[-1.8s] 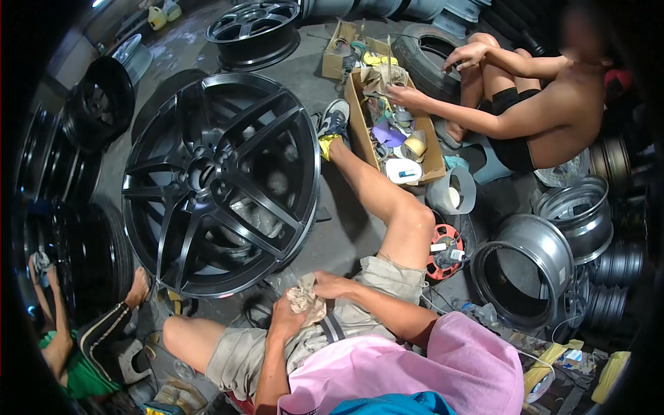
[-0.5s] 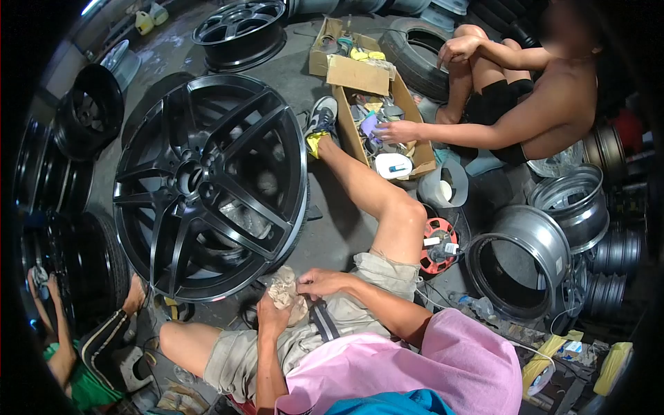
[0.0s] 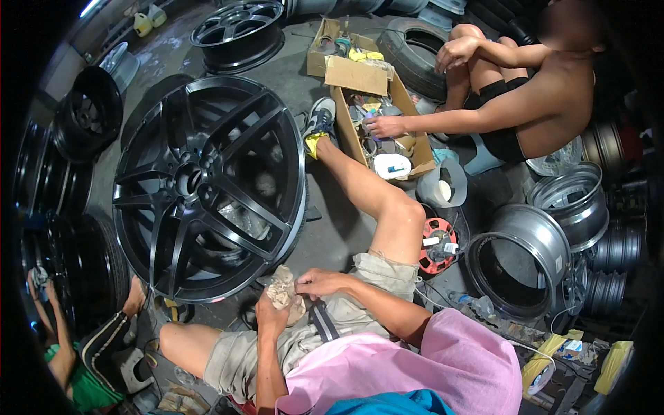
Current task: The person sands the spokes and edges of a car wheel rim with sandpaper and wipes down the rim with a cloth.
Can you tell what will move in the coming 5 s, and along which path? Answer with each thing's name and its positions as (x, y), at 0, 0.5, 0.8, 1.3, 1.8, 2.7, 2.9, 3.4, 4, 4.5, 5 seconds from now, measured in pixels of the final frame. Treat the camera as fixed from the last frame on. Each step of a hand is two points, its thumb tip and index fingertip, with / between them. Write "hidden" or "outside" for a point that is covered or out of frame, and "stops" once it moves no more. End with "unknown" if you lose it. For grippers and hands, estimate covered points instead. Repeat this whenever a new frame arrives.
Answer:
beige cloth: (283, 293) (282, 293) (282, 293) (281, 294) (282, 294) (281, 324) (172, 326) (159, 237) (162, 240) (167, 248) (180, 256)
small dark sandpaper piece: hidden hidden hidden hidden (305, 282) (306, 275) (305, 264) (310, 261) (336, 212) (319, 168) (310, 125)
left hand: (295, 299)/(280, 286) (294, 299)/(278, 287) (293, 299)/(278, 287) (288, 299)/(275, 287) (286, 307)/(269, 294) (288, 341)/(277, 315) (160, 357)/(131, 344) (168, 239)/(158, 233) (166, 227)/(164, 220) (176, 240)/(172, 238) (182, 241)/(182, 240)
right hand: (297, 290)/(301, 296) (296, 289)/(303, 294) (297, 289)/(304, 294) (296, 292)/(303, 295) (305, 287)/(304, 288) (304, 277)/(301, 273) (302, 268)/(299, 265) (304, 268)/(303, 259) (324, 210)/(327, 208) (324, 173)/(320, 165) (313, 125)/(308, 126)

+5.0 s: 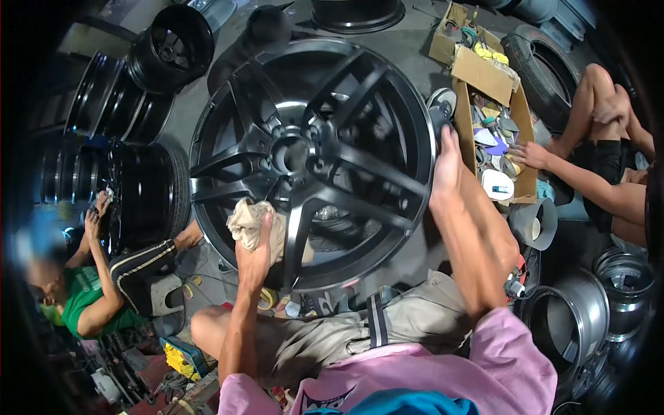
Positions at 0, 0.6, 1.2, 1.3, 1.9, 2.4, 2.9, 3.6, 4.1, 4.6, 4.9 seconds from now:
black five-double-spoke wheel rim: (307, 164) (297, 151) (297, 147) (299, 146) (303, 147) stops
beige cloth: (259, 228) (184, 178) (219, 167) (223, 174) (234, 189) (238, 205) (377, 251) (254, 111) (299, 150) stops
small dark sandpaper piece: (440, 123) (429, 163) (432, 178) (438, 158) (443, 153) (436, 193) (430, 196) (413, 200) stops
left hand: (266, 214)/(264, 210) (185, 186)/(181, 176) (230, 170)/(217, 169) (234, 177)/(222, 178) (242, 205)/(233, 196) (242, 219)/(234, 195) (363, 284)/(382, 266) (269, 139)/(245, 105) (374, 222)/(362, 207) (430, 210)/(416, 192) (437, 191)/(418, 171)
right hand: (446, 127)/(435, 122) (437, 166)/(429, 159) (431, 180)/(440, 177) (436, 160)/(443, 156) (443, 154)/(443, 145) (435, 192)/(434, 186) (426, 195)/(430, 189) (414, 205)/(414, 198) stops

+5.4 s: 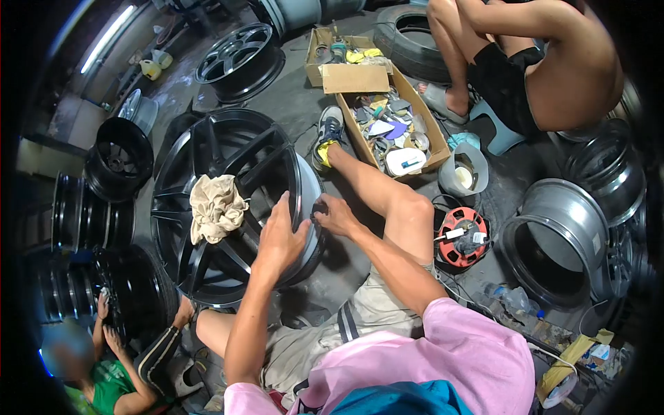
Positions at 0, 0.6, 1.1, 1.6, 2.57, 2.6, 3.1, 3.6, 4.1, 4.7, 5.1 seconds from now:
beige cloth: (217, 207) (217, 207) (217, 207) (217, 207) (219, 208) (218, 208) (224, 208) (230, 200) stops
left hand: (306, 221)/(284, 193) (302, 211)/(288, 199) (301, 220)/(288, 221) (318, 212)/(285, 189) (218, 200)/(211, 201) (218, 200)/(211, 201) (223, 198)/(217, 203) (223, 196)/(224, 189) (222, 193)/(220, 204) (225, 195)/(224, 187) (226, 199)/(224, 189)
right hand: (317, 214)/(320, 204) (315, 220)/(317, 208) (319, 221)/(319, 212) (315, 218)/(318, 213) (305, 218)/(289, 208) (304, 217)/(289, 206) (306, 217)/(290, 209) (304, 228)/(285, 223) (304, 230)/(288, 227) (305, 227)/(289, 219) (296, 225)/(292, 209)

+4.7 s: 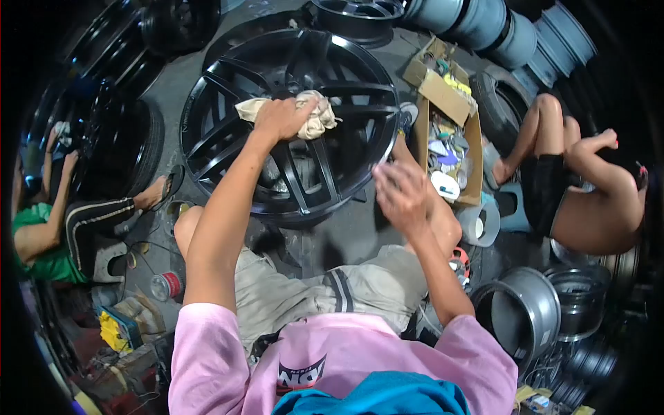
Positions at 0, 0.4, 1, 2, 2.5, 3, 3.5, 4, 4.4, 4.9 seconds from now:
beige cloth: (302, 114) (299, 114) (298, 115) (302, 115) (300, 115) (303, 110) (374, 176) (316, 97) stops
small dark sandpaper piece: hidden hidden hidden hidden hidden (409, 182) (396, 209) (403, 159) (395, 157) (383, 165)
left hand: (302, 107)/(302, 101) (302, 111)/(301, 102) (308, 110)/(298, 103) (314, 108)/(291, 112) (308, 110)/(300, 104) (300, 90)/(297, 90) (377, 187)/(384, 168) (317, 113)/(303, 96) stops
right hand: (381, 183)/(377, 168) (377, 177)/(384, 162) (385, 176)/(392, 160) (388, 166)/(395, 152) (377, 184)/(384, 169) (414, 181)/(412, 174) (388, 203)/(393, 201) (396, 155)/(395, 161) (389, 156)/(387, 169) (383, 168)/(374, 176)

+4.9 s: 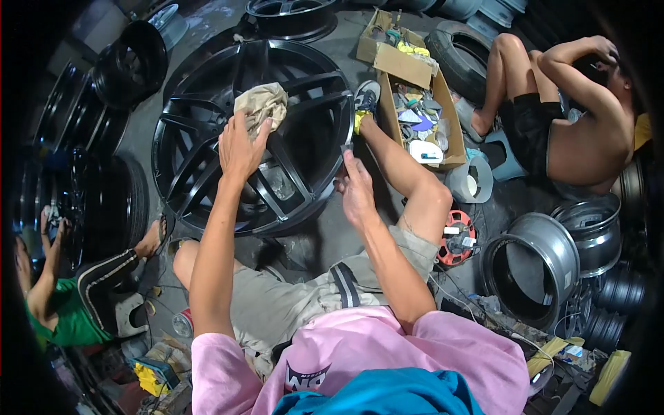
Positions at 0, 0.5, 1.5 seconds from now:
right hand: (347, 153)/(342, 164) (355, 144)/(340, 146) (349, 149)/(341, 155)

